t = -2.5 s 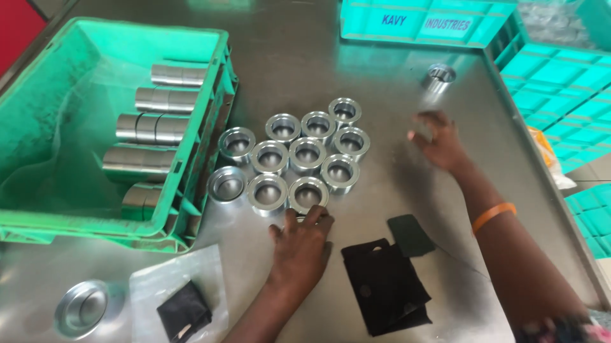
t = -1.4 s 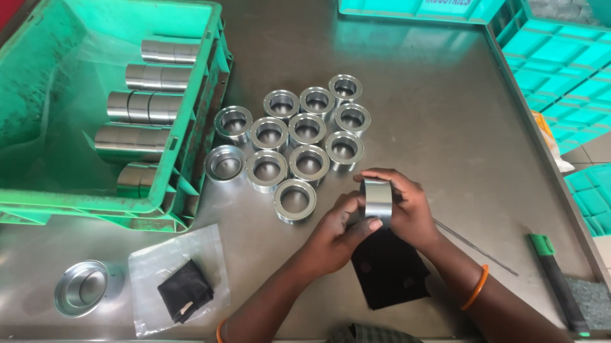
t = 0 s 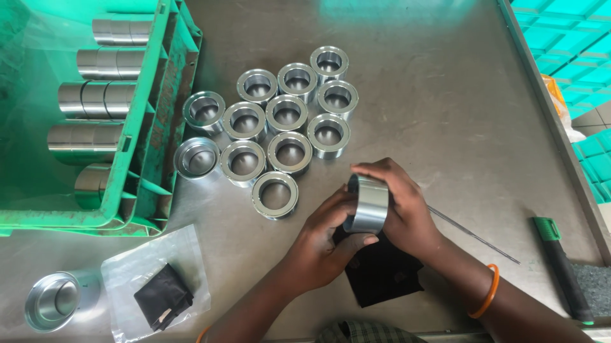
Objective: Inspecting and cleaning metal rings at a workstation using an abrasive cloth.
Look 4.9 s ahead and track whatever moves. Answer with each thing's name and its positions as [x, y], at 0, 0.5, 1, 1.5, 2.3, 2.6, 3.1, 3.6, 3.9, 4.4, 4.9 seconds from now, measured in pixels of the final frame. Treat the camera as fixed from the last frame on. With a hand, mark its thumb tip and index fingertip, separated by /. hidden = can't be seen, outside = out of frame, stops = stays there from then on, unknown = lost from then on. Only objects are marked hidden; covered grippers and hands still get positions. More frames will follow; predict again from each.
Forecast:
shiny metal ring: [368, 204] [361, 197] [372, 217] [385, 234] [389, 229] [387, 232] [383, 237] [382, 229] [353, 194] [359, 199] [364, 198]
dark green abrasive pad: [405, 200] [405, 200] [393, 199] [380, 198] hidden hidden hidden hidden [390, 206] hidden hidden
left hand: [376, 241]/[372, 214] [371, 237]/[365, 197] [383, 242]/[382, 224] [390, 262]/[393, 232] [395, 255]/[398, 235] [391, 255]/[398, 230] [389, 260]/[397, 234] [388, 257]/[391, 233] [361, 225]/[367, 198] [367, 235]/[366, 214] [370, 236]/[365, 215]
right hand: [366, 200]/[354, 168] [366, 211]/[355, 214] [357, 192]/[355, 170] [387, 169]/[340, 179] [361, 169]/[341, 174] [314, 244]/[312, 204] [335, 192]/[322, 186] [358, 163]/[356, 160] [377, 163]/[366, 149] [370, 183]/[356, 162] [357, 195]/[347, 168]

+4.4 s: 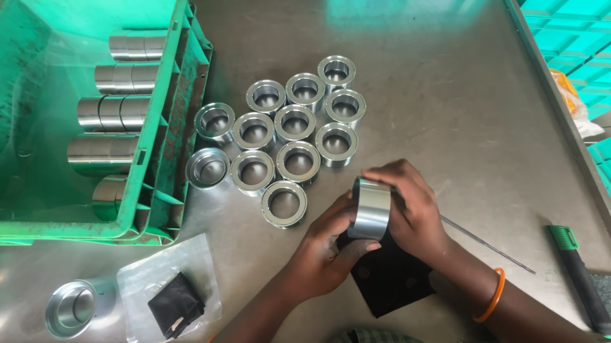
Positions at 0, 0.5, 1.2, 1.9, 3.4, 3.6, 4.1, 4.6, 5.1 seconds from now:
shiny metal ring: [369, 209] [374, 209] [332, 201] [350, 205] [341, 145] [331, 149] [308, 166] [237, 111] [95, 107]
shiny metal ring: [336, 144] [336, 144] [336, 144] [336, 144] [336, 144] [317, 172] [289, 192] [189, 153] [146, 134]
shiny metal ring: [284, 204] [284, 204] [284, 204] [284, 204] [285, 186] [287, 191] [192, 193] hidden hidden
shiny metal ring: [298, 162] [298, 162] [298, 162] [298, 162] [298, 162] [298, 162] [219, 216] hidden hidden
left hand: [378, 246]/[378, 225] [381, 247]/[376, 226] [301, 184]/[325, 191] [315, 188]/[344, 192] [317, 214]/[311, 184] [297, 222]/[312, 183] [236, 233]/[214, 205] [133, 172]/[87, 149] [153, 163]/[123, 140]
right hand: [381, 192]/[366, 171] [367, 205]/[356, 177] [354, 212]/[343, 178] [353, 233]/[345, 189] [339, 177]/[340, 158] [327, 174]/[330, 158] [302, 202]/[305, 180] [227, 158]/[224, 116] [102, 119]/[77, 109]

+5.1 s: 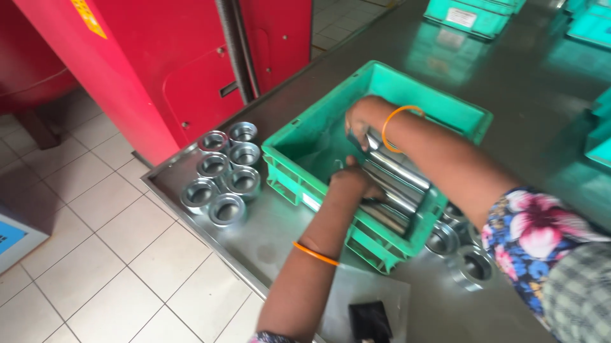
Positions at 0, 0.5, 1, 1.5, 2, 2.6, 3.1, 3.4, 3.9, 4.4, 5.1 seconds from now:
shiny metal ring: [361, 136] [353, 135] [346, 133] stops
shiny metal ring: [440, 187] [389, 159] [357, 141] stops
shiny metal ring: [472, 267] [472, 267] [480, 272] [494, 231] [523, 229] [327, 164] [334, 158] [339, 154] [339, 154] [339, 154] hidden
shiny metal ring: [486, 233] [486, 233] [486, 233] [490, 243] [550, 252] [338, 172] [343, 166] [347, 161] [347, 161] [347, 161] hidden
shiny metal ring: hidden hidden [600, 277] [557, 258] [583, 253] [375, 109] [365, 117] stops
shiny metal ring: [535, 253] [535, 253] [535, 253] [535, 253] [554, 257] [438, 170] [375, 123] stops
shiny metal ring: [441, 239] [441, 239] [441, 239] [441, 239] [441, 239] [441, 239] [441, 239] [441, 239] [444, 217] [450, 189] [326, 162]
shiny metal ring: [452, 204] [452, 204] [452, 204] [452, 204] [452, 204] [452, 204] [452, 204] [452, 204] [452, 204] [446, 200] [335, 167]
shiny metal ring: [585, 232] [585, 232] [585, 232] [585, 232] [585, 232] [585, 232] [585, 232] [585, 232] [575, 229] [547, 215] [454, 94]
shiny metal ring: [548, 228] [548, 228] [548, 228] [548, 228] [548, 228] [548, 228] [548, 228] [548, 228] [548, 228] [528, 227] [450, 108]
left hand: [385, 199]/[362, 166] [403, 200]/[387, 139] [485, 301]/[481, 282] [492, 255]/[496, 241] [564, 265]/[533, 251] [348, 158]/[342, 162] [354, 142]/[329, 142] [451, 213]/[449, 186] [445, 240]/[445, 222] [453, 211]/[449, 209] [340, 147]/[320, 139]
right hand: [365, 147]/[346, 130] [477, 154]/[479, 136] [564, 296]/[591, 265] [535, 276]/[549, 267] [558, 268]/[555, 258] [383, 125]/[363, 106] [417, 112]/[414, 89] [547, 242]/[557, 225] [553, 234]/[563, 228] [507, 232]/[525, 234] [436, 125]/[443, 79]

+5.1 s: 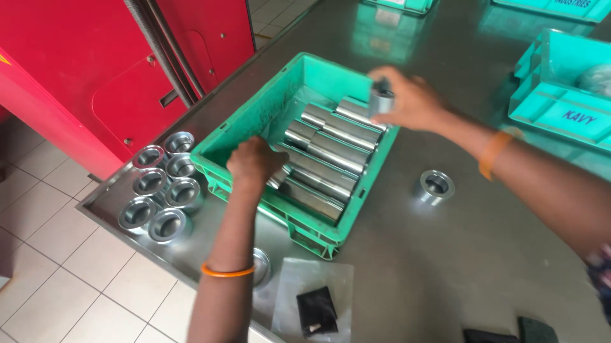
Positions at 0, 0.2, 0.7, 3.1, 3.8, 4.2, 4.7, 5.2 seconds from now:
shiny metal ring: [271, 174] [277, 181] hidden [280, 191] hidden hidden hidden hidden
shiny metal ring: [281, 178] [285, 186] hidden [291, 196] hidden hidden hidden hidden
shiny metal ring: [383, 91] [328, 83] [321, 103] [375, 121] hidden hidden hidden hidden
shiny metal ring: [383, 105] [336, 89] [333, 108] [386, 126] hidden hidden hidden hidden
dark green abrasive pad: [539, 332] [539, 332] [539, 332] [539, 332] [539, 332] [539, 332] outside outside
black abrasive cloth: [489, 336] [489, 336] [489, 336] [489, 336] [489, 336] outside outside outside
left hand: [283, 157]/[263, 151] [283, 163]/[271, 161] [277, 169]/[270, 173] outside outside outside outside outside/[564, 328]
right hand: [374, 123]/[374, 75] [338, 102]/[319, 77] [333, 105]/[320, 107] unknown

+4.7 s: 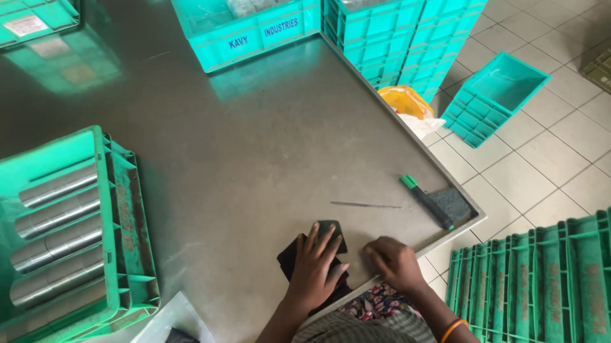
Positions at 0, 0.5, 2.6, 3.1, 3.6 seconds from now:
dark green abrasive pad: [332, 236] [338, 249] hidden hidden hidden
black abrasive cloth: [307, 270] [330, 280] stops
thin metal needle file: [368, 205] [372, 229] [411, 60] hidden hidden
left hand: [344, 261]/[333, 233] [322, 197]/[293, 185] [347, 67]/[348, 66] [402, 50]/[387, 43] [351, 48]/[338, 57]
right hand: [367, 253]/[368, 249] [385, 232]/[380, 220] [427, 40]/[417, 46] outside [292, 57]/[263, 66]

